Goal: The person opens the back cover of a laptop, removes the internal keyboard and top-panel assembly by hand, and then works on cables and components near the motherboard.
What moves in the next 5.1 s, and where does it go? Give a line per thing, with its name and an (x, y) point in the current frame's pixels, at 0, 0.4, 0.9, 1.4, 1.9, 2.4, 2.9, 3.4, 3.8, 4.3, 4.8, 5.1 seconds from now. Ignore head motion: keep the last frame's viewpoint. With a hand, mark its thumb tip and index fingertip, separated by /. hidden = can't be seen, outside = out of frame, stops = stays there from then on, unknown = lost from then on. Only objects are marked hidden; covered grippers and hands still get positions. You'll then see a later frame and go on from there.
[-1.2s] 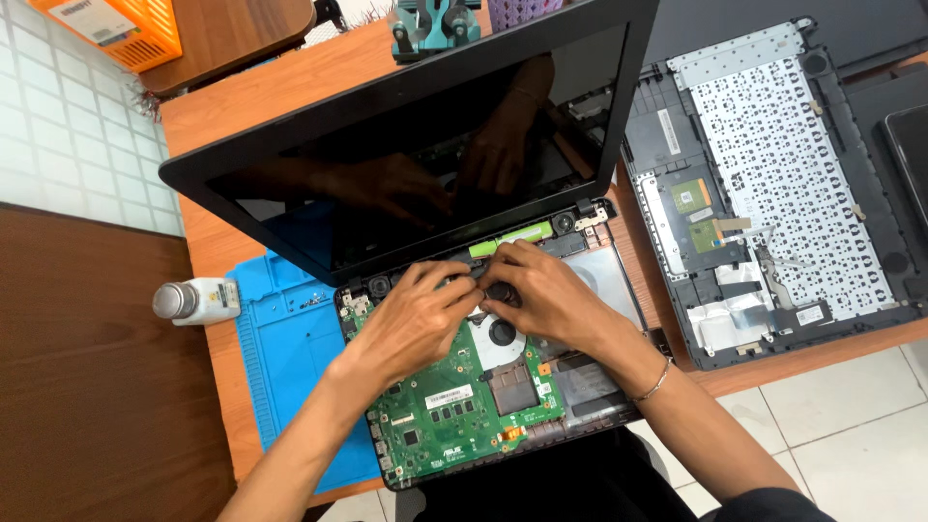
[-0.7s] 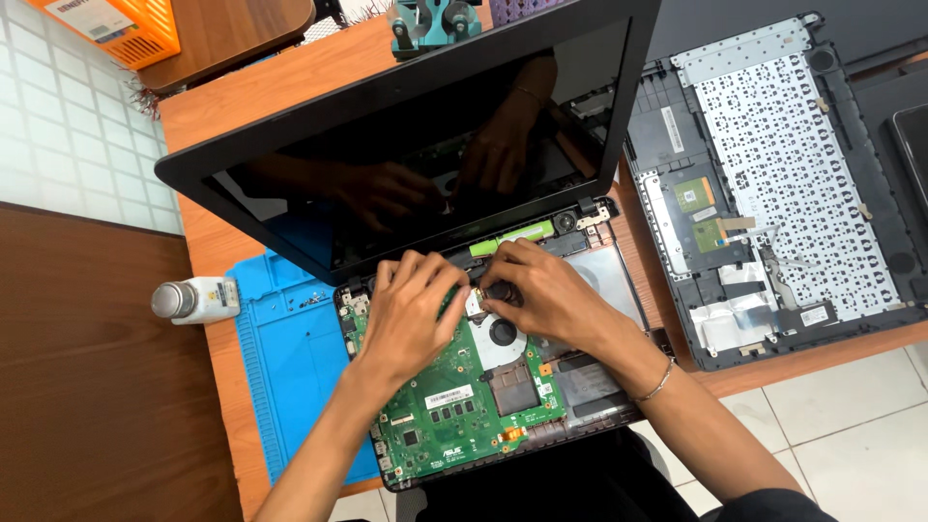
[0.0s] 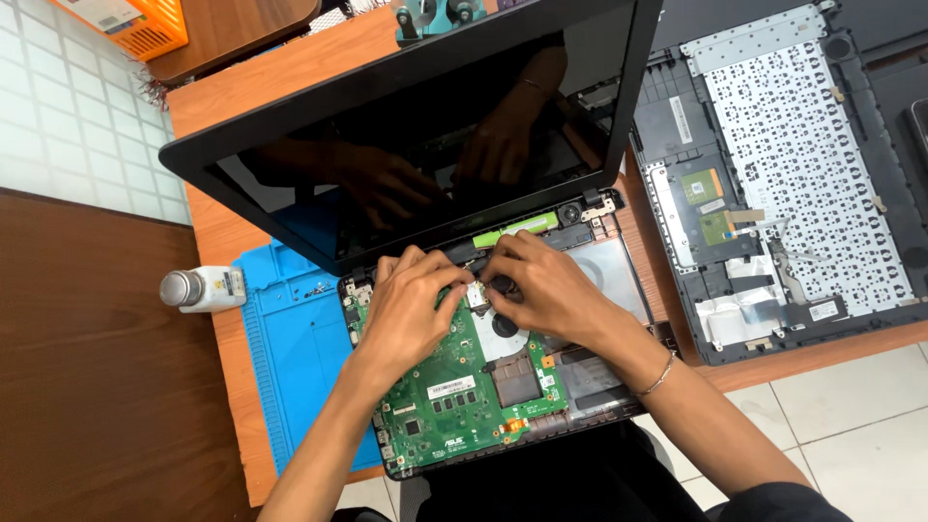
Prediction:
left hand: (466, 290)/(467, 281) (471, 292)/(470, 285) (473, 292)/(473, 286) (466, 295)/(471, 287) (475, 291)/(471, 286) (466, 309)/(477, 285) (459, 306)/(477, 284) (459, 306)/(475, 283) (463, 307)/(477, 284) (454, 314)/(477, 282) (465, 314)/(458, 307) (444, 314)/(474, 287)

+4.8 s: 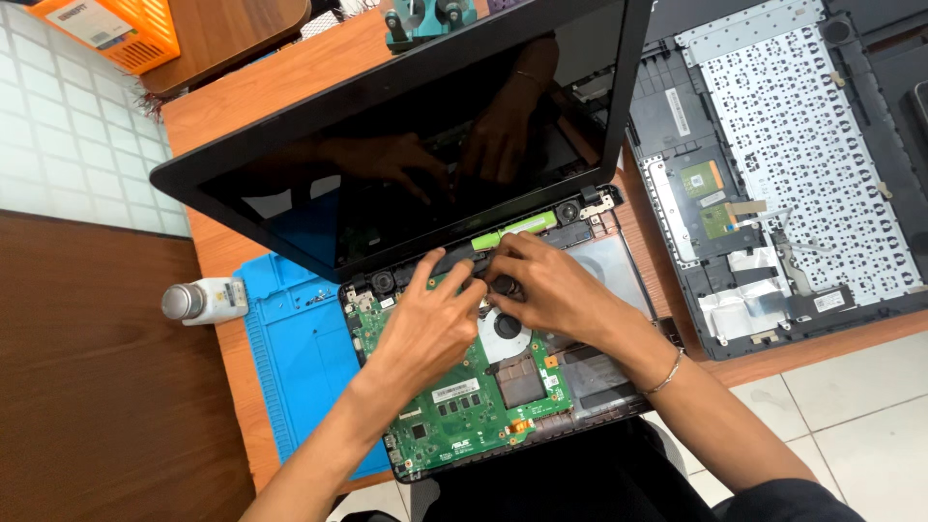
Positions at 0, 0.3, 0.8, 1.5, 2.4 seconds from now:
left hand: (468, 316)/(461, 310) (446, 317)/(476, 289) (447, 314)/(478, 294) (452, 316)/(479, 289) (482, 293)/(466, 286)

